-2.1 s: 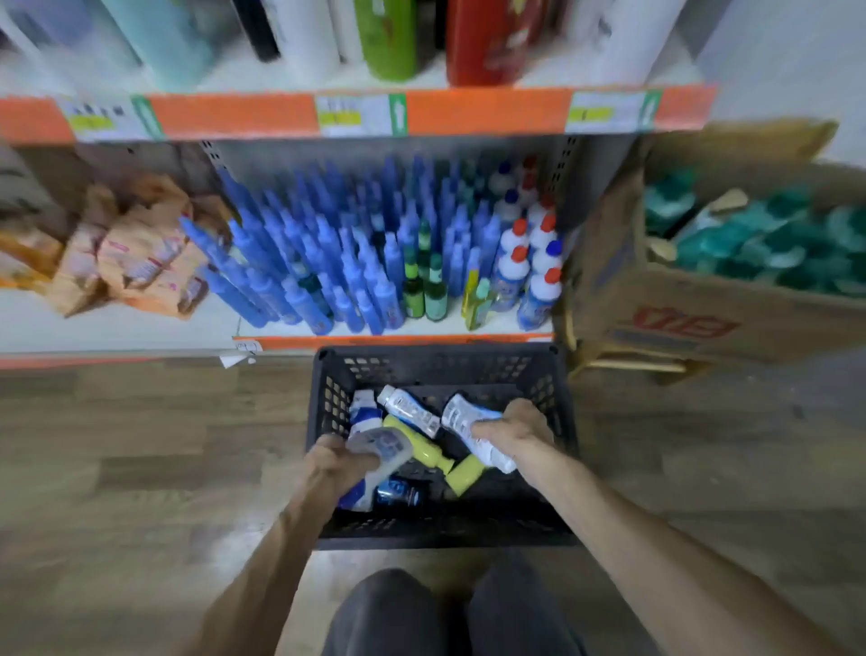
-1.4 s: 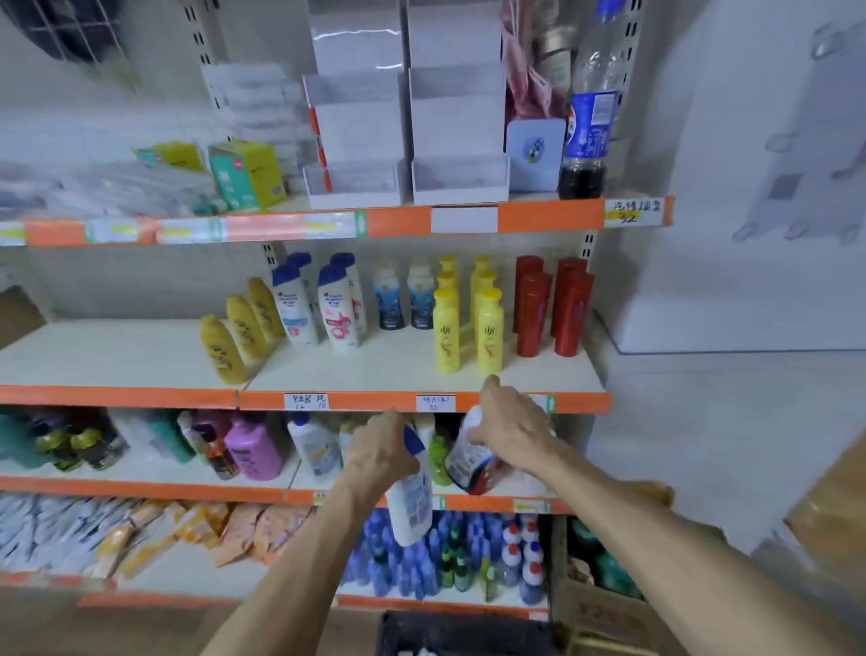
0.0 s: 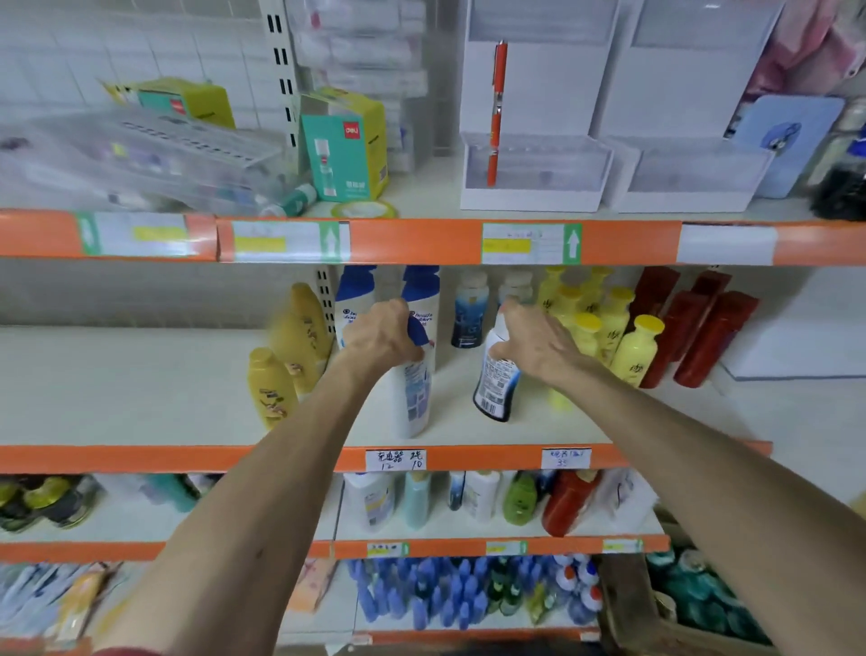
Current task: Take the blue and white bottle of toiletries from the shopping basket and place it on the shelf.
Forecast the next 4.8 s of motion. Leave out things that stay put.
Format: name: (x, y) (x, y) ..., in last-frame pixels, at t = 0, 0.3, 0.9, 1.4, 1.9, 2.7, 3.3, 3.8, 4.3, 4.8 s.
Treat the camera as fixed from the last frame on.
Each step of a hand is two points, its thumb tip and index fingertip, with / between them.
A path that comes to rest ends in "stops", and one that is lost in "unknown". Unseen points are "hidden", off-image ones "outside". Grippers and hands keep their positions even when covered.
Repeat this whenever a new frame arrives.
white shampoo bottle with blue cap: (411, 381) (410, 364) (409, 364) (405, 368) (401, 363) (420, 354) stops
blue and white bottle with white cap: (497, 371) (480, 364) (479, 375) (479, 376) (479, 377) (477, 375) (490, 377) (467, 339) stops
left hand: (423, 353)/(407, 323) (420, 344)/(410, 317) (387, 345)/(430, 320) (444, 328)/(394, 319) (407, 352)/(402, 317) (427, 341)/(420, 309) stops
right hand: (494, 348)/(506, 321) (477, 345)/(489, 323) (472, 351)/(488, 332) (480, 350)/(492, 335) (481, 350)/(493, 335) (474, 338)/(485, 309) (480, 357)/(491, 338) (466, 320)/(475, 308) (464, 314)/(470, 299) (468, 318)/(470, 289)

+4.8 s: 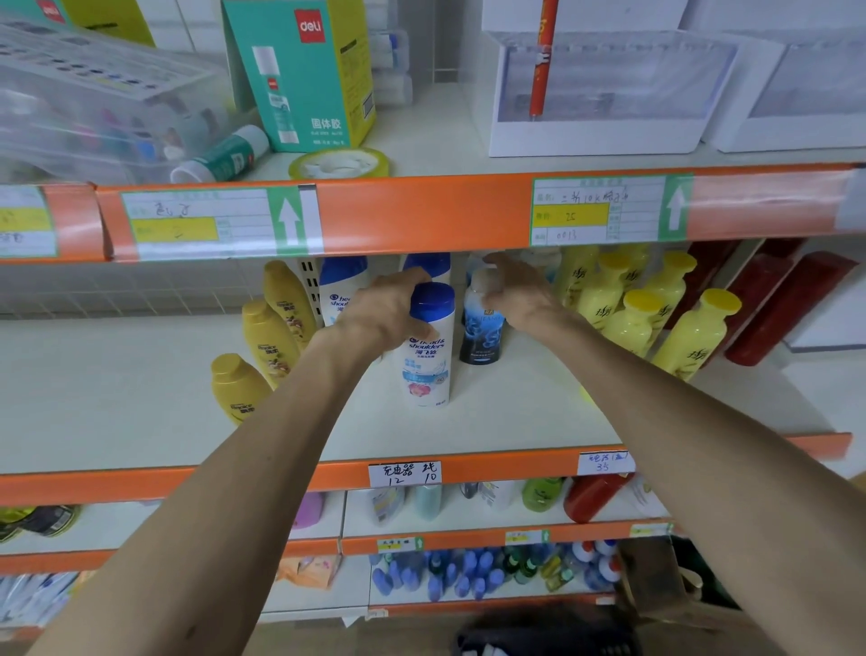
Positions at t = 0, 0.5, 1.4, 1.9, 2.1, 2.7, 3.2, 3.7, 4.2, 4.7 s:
blue and white bottle with white cap: hidden hidden outside outside outside outside outside outside outside (836, 603)
left hand: (433, 338)/(427, 291) (449, 345)/(427, 281) outside/(650, 596) outside outside outside outside outside outside outside
right hand: (486, 298)/(487, 261) (561, 357)/(570, 326) (787, 644)/(767, 593) outside outside outside outside outside outside outside/(862, 653)

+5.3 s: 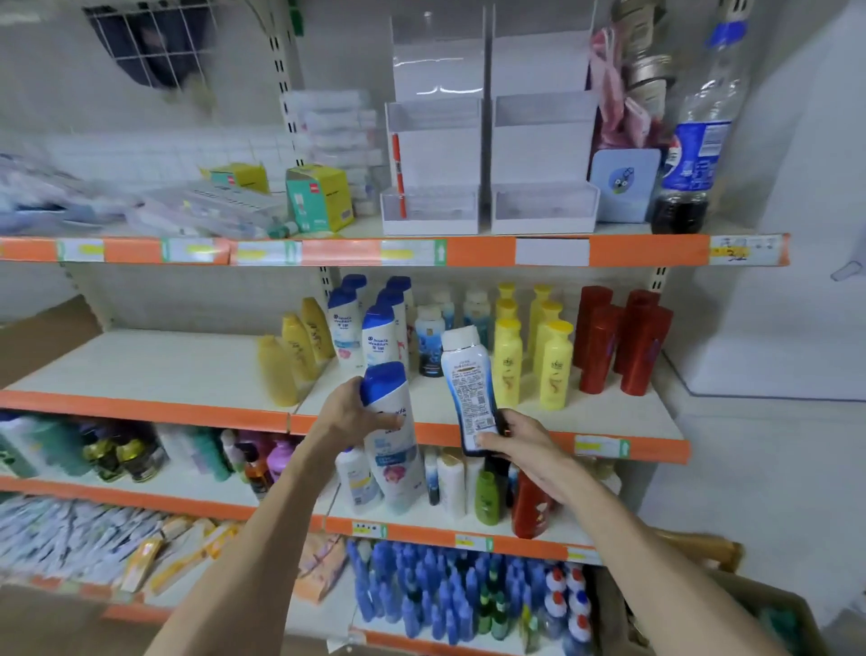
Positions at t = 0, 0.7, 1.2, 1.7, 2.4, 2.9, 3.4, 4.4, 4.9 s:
white shampoo bottle with blue cap: (394, 437) (334, 360) (339, 349) stops
blue and white bottle with white cap: (471, 391) (444, 351) (444, 353) (459, 368) (462, 363) (458, 363) (455, 365) (467, 348) (469, 341)
left hand: (403, 421)/(381, 394) (341, 359)/(331, 338) (342, 345)/(335, 327) (341, 344)/(340, 325) (338, 343)/(335, 314) (343, 360)/(329, 338) (384, 413)/(395, 394) (408, 422)/(406, 389) (410, 416)/(414, 391)
right hand: (472, 441)/(474, 421) (434, 389)/(443, 373) (439, 384)/(447, 373) (448, 401)/(460, 386) (449, 394)/(467, 388) (447, 395)/(456, 384) (431, 391)/(456, 381) (449, 376)/(469, 365) (453, 367)/(473, 357)

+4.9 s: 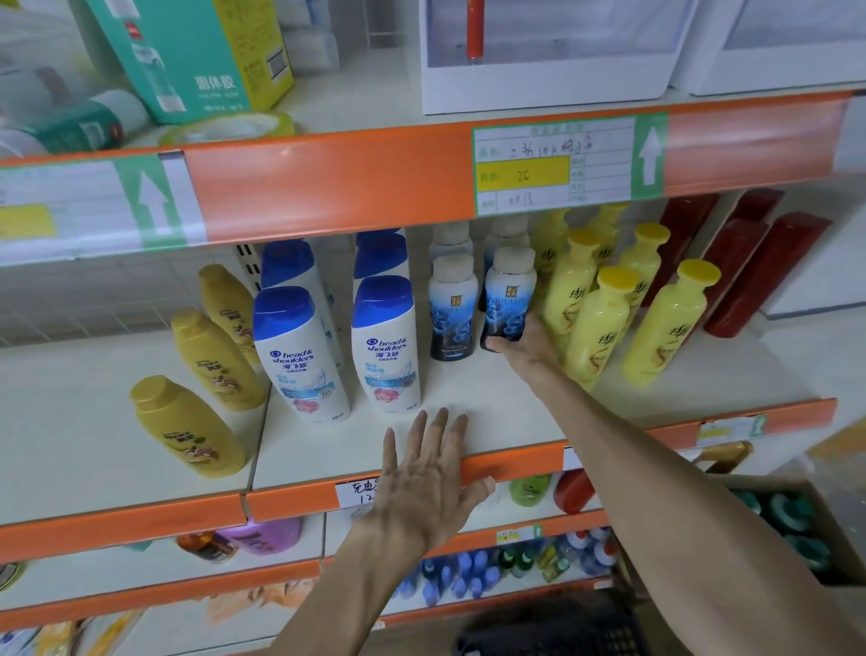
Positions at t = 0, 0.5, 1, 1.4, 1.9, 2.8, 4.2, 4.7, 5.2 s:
left hand: (491, 476)/(461, 409) (497, 480)/(468, 414) (491, 468)/(464, 413) (499, 474)/(468, 418) (554, 518)/(513, 440) outside outside outside outside
right hand: (486, 342)/(509, 318) (472, 328)/(498, 316) (485, 346)/(498, 324) (499, 374)/(519, 360) (596, 490)/(595, 447) outside outside outside outside

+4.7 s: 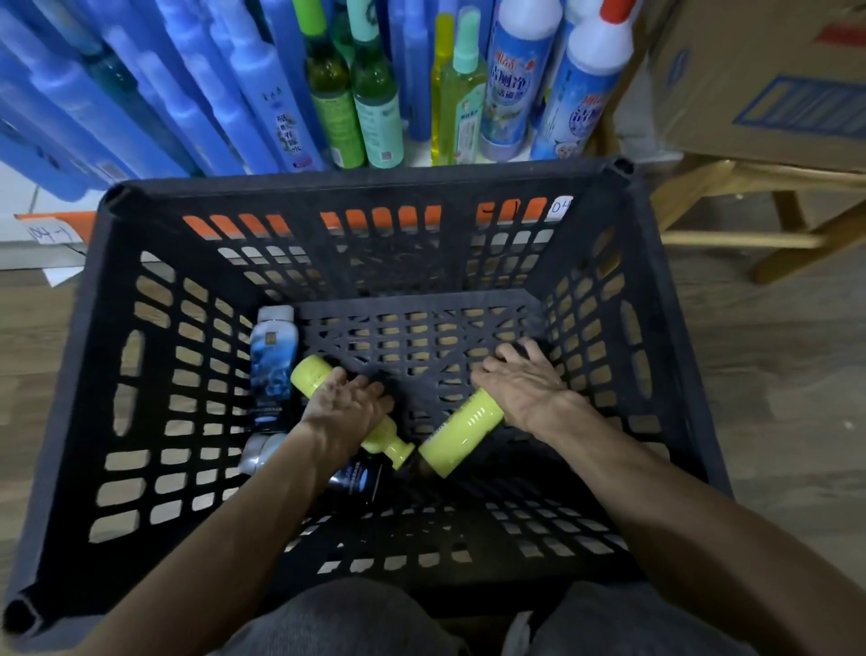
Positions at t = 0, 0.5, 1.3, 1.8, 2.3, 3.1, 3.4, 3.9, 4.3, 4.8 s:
yellow bottle: (349, 410) (295, 340) hidden hidden hidden hidden hidden hidden hidden hidden
yellow bottle: (474, 422) (502, 335) hidden hidden hidden hidden hidden hidden hidden hidden
left hand: (368, 410)/(388, 391) (315, 377)/(302, 309) unknown
right hand: (515, 415)/(481, 380) (528, 350)/(548, 285) unknown

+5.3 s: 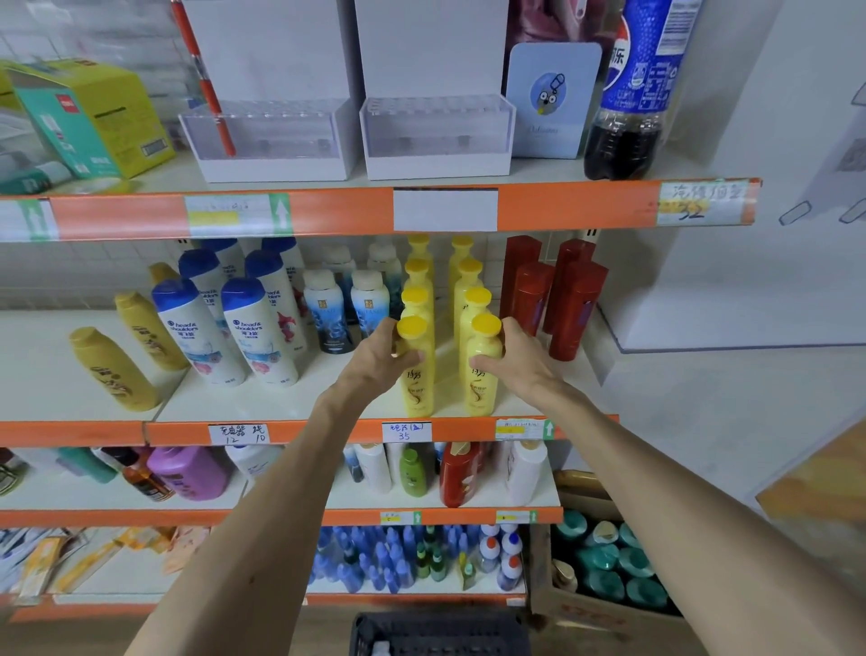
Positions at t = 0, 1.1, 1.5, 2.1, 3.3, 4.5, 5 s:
blue and white bottle with white cap: (380, 649) (380, 649) (380, 649) (380, 649) outside outside (381, 622)
left hand: (422, 353)/(405, 336) (394, 485)/(379, 420) (354, 567)/(361, 496) outside outside outside outside
right hand: (471, 359)/(494, 341) (460, 455)/(477, 412) (430, 542)/(448, 485) outside outside outside outside

